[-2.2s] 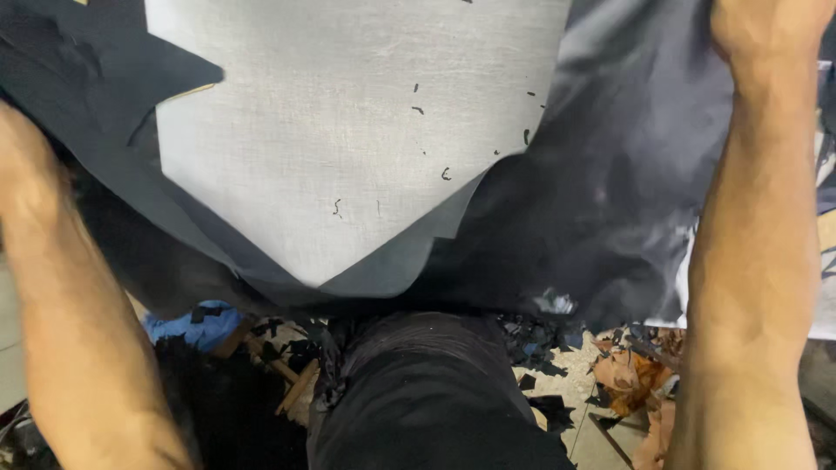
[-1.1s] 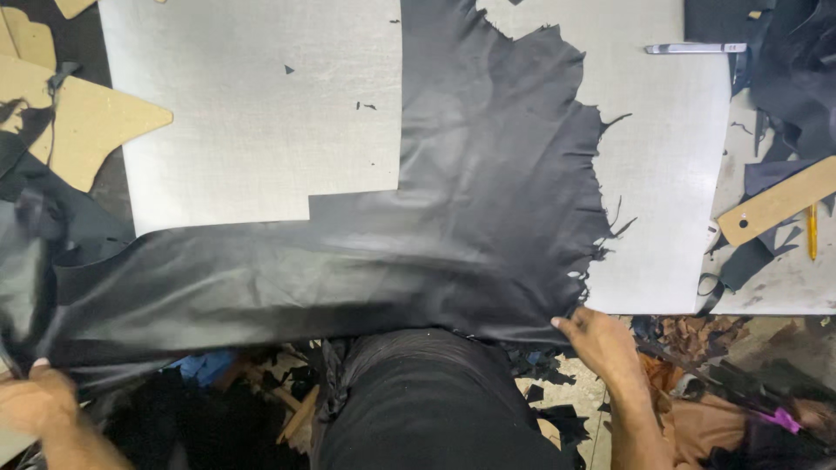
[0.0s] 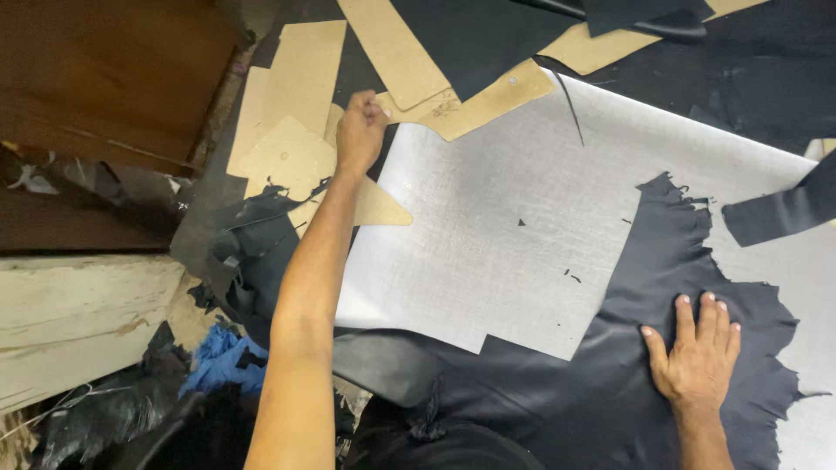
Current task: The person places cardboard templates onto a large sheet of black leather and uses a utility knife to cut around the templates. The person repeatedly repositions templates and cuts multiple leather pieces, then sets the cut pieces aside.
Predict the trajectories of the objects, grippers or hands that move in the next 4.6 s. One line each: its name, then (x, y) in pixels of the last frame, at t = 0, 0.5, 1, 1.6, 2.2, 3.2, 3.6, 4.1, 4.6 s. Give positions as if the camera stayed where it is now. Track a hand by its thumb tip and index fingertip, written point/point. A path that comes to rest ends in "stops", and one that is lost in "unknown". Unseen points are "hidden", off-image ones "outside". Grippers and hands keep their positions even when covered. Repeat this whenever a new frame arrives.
pointed cardboard template with hole: (320, 180) (308, 192) (427, 253) (570, 327) (626, 308) (640, 315) (638, 313) (627, 303) (669, 306)
left hand: (386, 114)/(372, 98) (325, 205)/(352, 171) unknown
right hand: (647, 328)/(686, 298) (681, 344)/(734, 327) (797, 379)/(779, 346) (640, 414)/(649, 402) (633, 368)/(653, 343) (719, 250)/(735, 238) (633, 398)/(655, 376) (616, 394)/(636, 371) outside

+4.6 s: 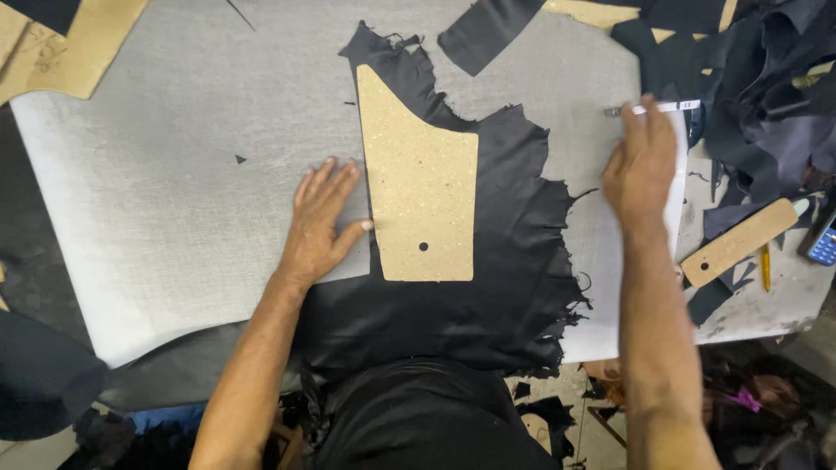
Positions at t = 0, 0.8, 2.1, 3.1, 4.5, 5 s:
silver utility knife: (653, 108) (385, 73) (384, 86) (459, 158) (339, 113) (333, 160)
left hand: (373, 222)/(355, 170) (431, 193)/(386, 109) (445, 203)/(394, 112) (436, 227)/(438, 140) (421, 193)/(442, 151) (392, 159)/(407, 110)
right hand: (615, 144)/(611, 112) (417, 85)/(399, 63) (413, 113)/(408, 101) (472, 165)/(477, 161) (367, 130)/(373, 121) (361, 177)/(373, 160)

